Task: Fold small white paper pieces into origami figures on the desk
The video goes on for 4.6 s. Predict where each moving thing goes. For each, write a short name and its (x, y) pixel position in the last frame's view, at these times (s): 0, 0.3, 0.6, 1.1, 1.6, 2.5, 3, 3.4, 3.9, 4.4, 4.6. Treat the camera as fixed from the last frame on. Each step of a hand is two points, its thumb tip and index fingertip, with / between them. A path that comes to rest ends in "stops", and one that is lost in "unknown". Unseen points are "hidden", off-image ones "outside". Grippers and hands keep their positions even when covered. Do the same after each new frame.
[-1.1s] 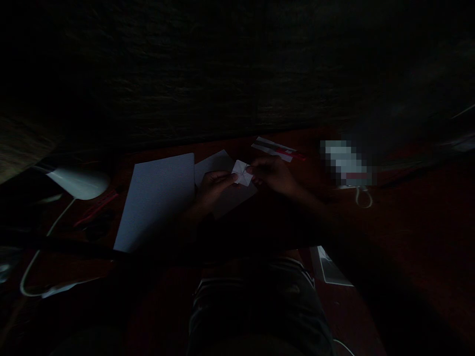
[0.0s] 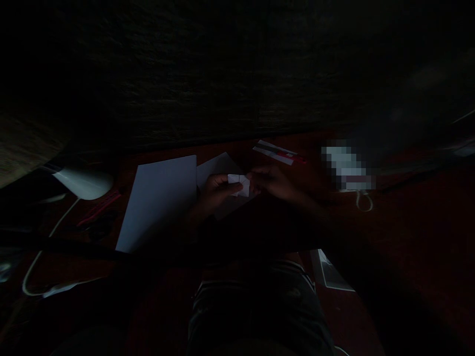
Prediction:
small folded white paper: (239, 185) (238, 183) (244, 176) (242, 177) (240, 181) (243, 188) (237, 175) (240, 175) (239, 179) (233, 173) (234, 174)
left hand: (246, 185)/(241, 184) (245, 183)/(241, 182) (248, 188)/(243, 174) (247, 187)/(238, 178) (245, 184)/(240, 184) (245, 190)/(245, 187) (238, 176)/(231, 170) (239, 176)/(235, 175) (234, 178)/(232, 177) (234, 175)/(222, 164) (235, 176)/(223, 165)
right hand: (242, 177)/(250, 186) (244, 176)/(250, 184) (248, 168)/(254, 177) (248, 170)/(252, 177) (245, 179)/(246, 179) (251, 176)/(249, 183) (243, 177)/(246, 176) (246, 176)/(248, 172) (244, 185)/(242, 176) (244, 187)/(241, 182) (243, 181)/(244, 174)

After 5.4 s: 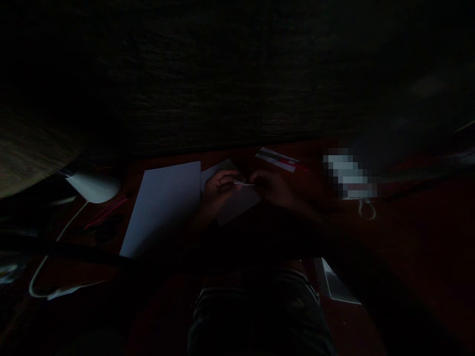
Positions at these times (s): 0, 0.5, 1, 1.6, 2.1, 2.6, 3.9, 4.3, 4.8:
left hand: (243, 186)/(238, 176) (243, 187)/(239, 185) (241, 183)/(236, 183) (239, 183)/(235, 181) (238, 183)/(235, 183) (243, 185)/(240, 186) (245, 185)/(238, 185) (239, 177)/(236, 172) (243, 183)/(239, 179)
right hand: (253, 188)/(250, 186) (252, 188)/(250, 185) (250, 183)/(250, 182) (248, 184)/(247, 182) (251, 183)/(252, 186) (246, 186)/(246, 184) (246, 182)/(250, 176) (247, 185)/(244, 164) (249, 186)/(245, 180)

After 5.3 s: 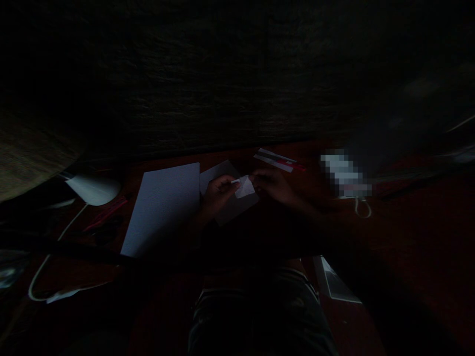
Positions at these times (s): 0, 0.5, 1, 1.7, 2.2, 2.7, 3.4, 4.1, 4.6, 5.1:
left hand: (242, 184)/(237, 186) (237, 184)/(236, 186) (233, 188)/(241, 187) (239, 193)/(245, 191) (238, 193)/(242, 195) (236, 193)/(241, 196) (236, 193)/(241, 196) (240, 195)/(239, 196) stops
right hand: (247, 177)/(252, 184) (244, 189)/(243, 184) (247, 191)/(242, 191) stops

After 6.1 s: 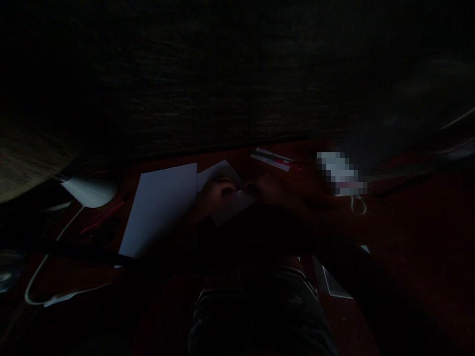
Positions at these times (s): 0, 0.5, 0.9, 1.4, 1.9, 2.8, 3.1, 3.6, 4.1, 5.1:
right hand: (245, 190)/(241, 194) (246, 189)/(241, 194) (245, 189)/(242, 194) (246, 189)/(242, 193) (242, 189)/(242, 194) (245, 185)/(240, 187) (238, 186)/(241, 188) (238, 190)/(241, 189) (239, 185)/(239, 178) (241, 188)/(239, 185)

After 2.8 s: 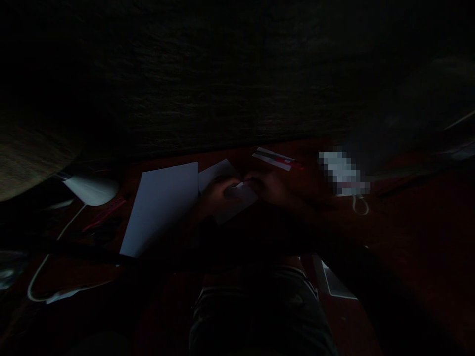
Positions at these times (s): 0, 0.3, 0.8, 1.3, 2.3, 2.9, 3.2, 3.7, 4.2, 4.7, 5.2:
small folded white paper: (240, 188) (239, 188) (239, 189) (241, 189) (240, 192) (241, 195) (241, 195) (241, 198) (240, 196) (237, 193) (236, 189)
left hand: (243, 198)/(242, 187) (240, 185)/(235, 188) (244, 185)/(237, 191) (244, 186)/(240, 193) (243, 188)/(240, 193) (246, 190)/(242, 196) (246, 190)/(244, 194) (246, 194)/(240, 198) (245, 194)/(240, 191) (245, 190)/(240, 192) (241, 187)/(239, 191)
right hand: (246, 184)/(241, 186) (239, 186)/(242, 188) (239, 189)/(242, 188) (241, 184)/(241, 177) (242, 188)/(240, 184) (244, 190)/(241, 188) (244, 190)/(241, 189) (248, 194)/(244, 194) (247, 192)/(245, 193) (247, 188)/(247, 194) (244, 189)/(246, 187)

